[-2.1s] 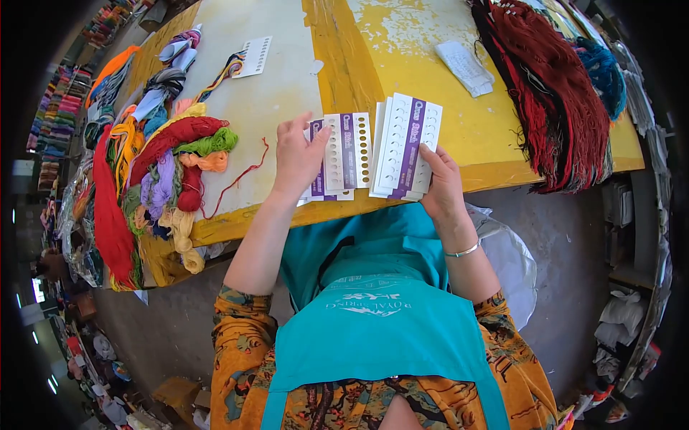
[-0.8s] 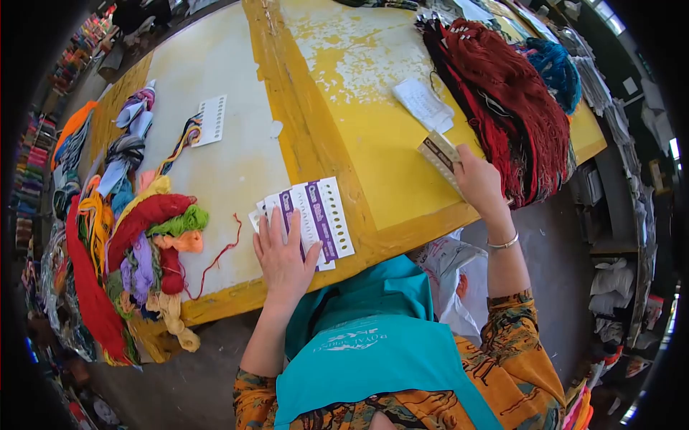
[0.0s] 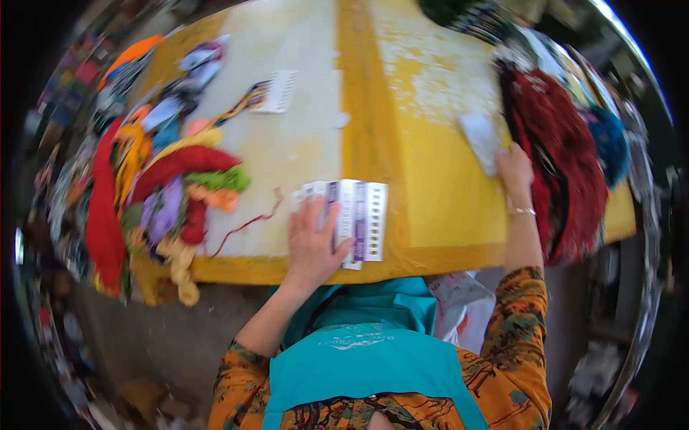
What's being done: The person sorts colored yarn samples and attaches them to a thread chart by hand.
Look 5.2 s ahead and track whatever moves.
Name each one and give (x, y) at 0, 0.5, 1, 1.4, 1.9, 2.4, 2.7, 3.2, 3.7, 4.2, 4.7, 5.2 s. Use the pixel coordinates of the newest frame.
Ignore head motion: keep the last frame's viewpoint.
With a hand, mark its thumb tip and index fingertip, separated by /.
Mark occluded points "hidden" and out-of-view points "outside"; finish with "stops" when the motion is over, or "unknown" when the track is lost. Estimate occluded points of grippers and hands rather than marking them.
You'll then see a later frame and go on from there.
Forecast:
white printed paper sheet: (481, 142) (417, 151) (345, 129) (337, 111) (327, 121) (334, 127) (321, 108) (301, 89) (371, 114) (389, 116) (387, 118) (383, 121)
sample card with multicolored threads: (274, 91) (274, 91) (274, 91) (274, 91) (274, 91) (274, 91) (274, 91) (274, 91) (274, 91) (274, 91) (274, 91) (260, 60)
left hand: (348, 241)/(335, 205) (358, 179)/(329, 135) (311, 144)/(312, 135) (307, 147)/(276, 117) (292, 121)/(294, 117) (277, 112)/(278, 105) (265, 103)/(266, 97) (253, 90)/(252, 84) (322, 112)/(315, 97) (383, 133)/(378, 107) (305, 103)/(308, 98) (239, 71)/(240, 74)
right hand: (503, 152)/(509, 150) (461, 117)/(459, 113) (371, 129)/(367, 121) (350, 89)/(346, 87) (336, 103)/(342, 102) (345, 100)/(352, 104) (366, 81)/(368, 79) (385, 105)/(381, 120) (411, 116)/(415, 112) (415, 107)/(423, 93) (376, 116)/(383, 97) (377, 116)/(383, 97)

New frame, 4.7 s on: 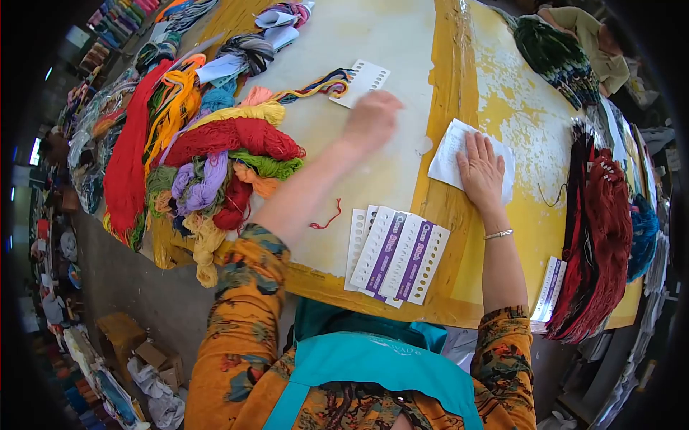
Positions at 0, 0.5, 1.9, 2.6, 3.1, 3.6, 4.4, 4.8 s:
sample card with multicolored threads: (361, 83) (356, 46) (414, 83) (399, 104) stops
yellow yarn skein: (243, 113) (243, 113) (243, 113) (186, 115) (235, 67) outside (208, 270) (248, 303)
dark red yarn skein: (231, 137) (231, 137) (231, 137) (213, 166) (211, 161) stops
left hand: (395, 116)/(399, 111) (331, 53)/(331, 56) (210, 167)/(204, 143) (215, 191)/(194, 170) unknown
right hand: (461, 154)/(472, 135) (462, 156)/(472, 136) (436, 77)/(436, 76) (193, 81)/(197, 72) unknown

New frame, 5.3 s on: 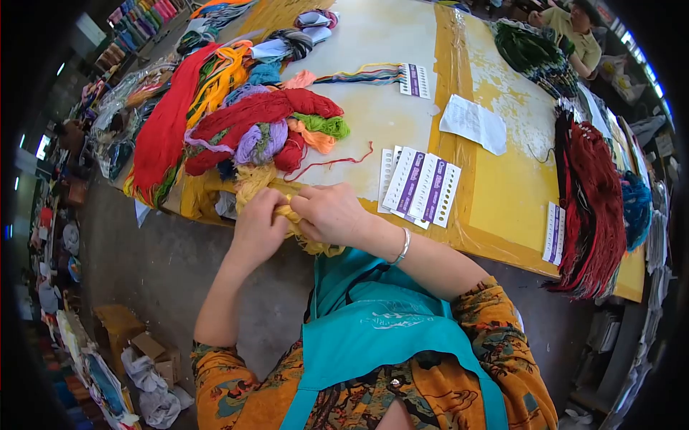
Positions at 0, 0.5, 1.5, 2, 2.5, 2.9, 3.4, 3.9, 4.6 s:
fanned set of white and purple thread cards: (420, 186) (420, 186) (420, 186) (429, 184) (458, 195) stops
yellow yarn skein: (293, 218) (266, 187) (279, 243) (271, 167) (257, 172) (304, 267) (371, 214) (395, 209) (390, 203)
left hand: (280, 213)/(280, 204) (249, 185)/(255, 178) (249, 259)/(271, 277) (305, 146)/(302, 127) (287, 143)/(285, 129) (289, 232)/(301, 232) (393, 213)/(405, 200) (398, 186)/(419, 191) (407, 204)/(410, 190)
right hand: (305, 220)/(304, 209) (282, 204)/(289, 179) (320, 228)/(310, 208) (379, 197)/(388, 168) (410, 203)/(422, 176) (385, 229)/(386, 210) (399, 221)/(396, 218) (417, 207)/(413, 206) (425, 202)/(422, 205)

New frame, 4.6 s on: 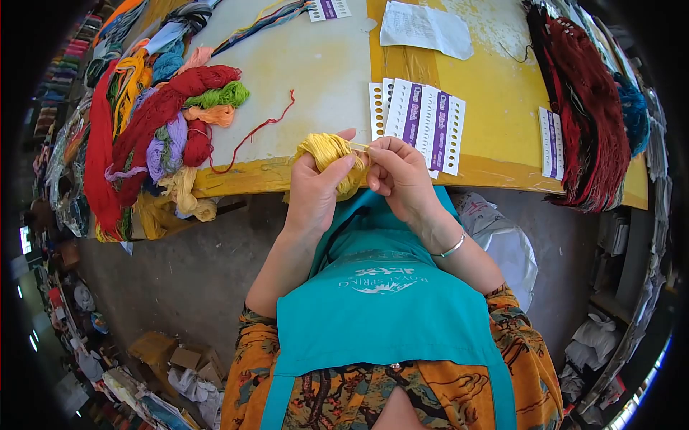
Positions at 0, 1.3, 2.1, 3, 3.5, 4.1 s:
yellow yarn skein: (332, 159) (332, 149) (325, 141) (308, 163) (316, 167) (313, 166)
left hand: (350, 157)/(351, 135) (345, 139)/(344, 124) (342, 131)/(339, 116) (324, 154)/(327, 139) (310, 150)/(333, 137) (339, 165)/(337, 142)
right hand: (375, 146)/(372, 151) (431, 56)/(435, 37) (417, 46)/(422, 29) (352, 156)/(352, 158) (344, 165)/(348, 166) (356, 163)/(360, 168)

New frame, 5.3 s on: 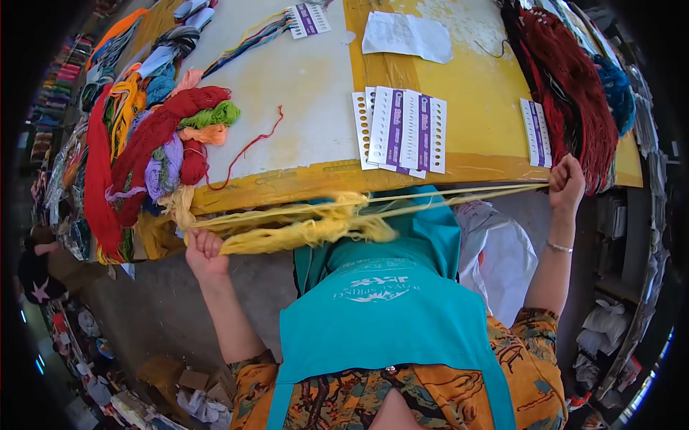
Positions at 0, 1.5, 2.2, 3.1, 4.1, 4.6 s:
yellow yarn skein: (296, 229) (315, 130) (323, 129) (324, 129) (299, 147) (309, 147)
length of yellow thread: (474, 193) (495, 153) (490, 151) (500, 155) (271, 61) (271, 61)
left hand: (188, 228)/(195, 232) (343, 92)/(351, 94) (358, 95)/(363, 98) (367, 95)/(365, 100) (304, 79)/(344, 76) (317, 96)/(351, 90)
right hand: (570, 153)/(569, 166) (366, 90)/(369, 91) (366, 93)/(371, 95) (362, 78)/(361, 83) (325, 118)/(323, 112) (349, 109)/(349, 115)

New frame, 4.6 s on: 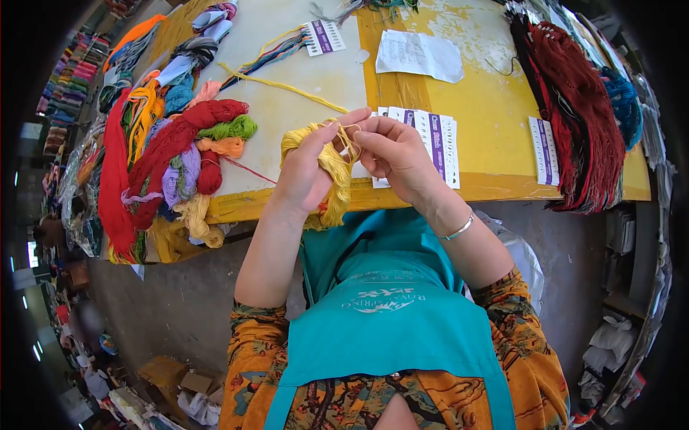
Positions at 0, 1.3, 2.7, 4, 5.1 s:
yellow yarn skein: (323, 167) (315, 160) (228, 262) (344, 143) (329, 151)
length of yellow thread: hidden hidden (532, 159) (480, 135) (469, 135)
left hand: (331, 119)/(364, 112) (351, 131)/(346, 102) (146, 274)/(149, 272) (373, 107)/(376, 108) (360, 113)/(363, 117)
right hand: (361, 131)/(361, 137) (369, 129)/(369, 132) (606, 128)/(603, 125) (394, 111)/(397, 112) (385, 114)/(389, 111)

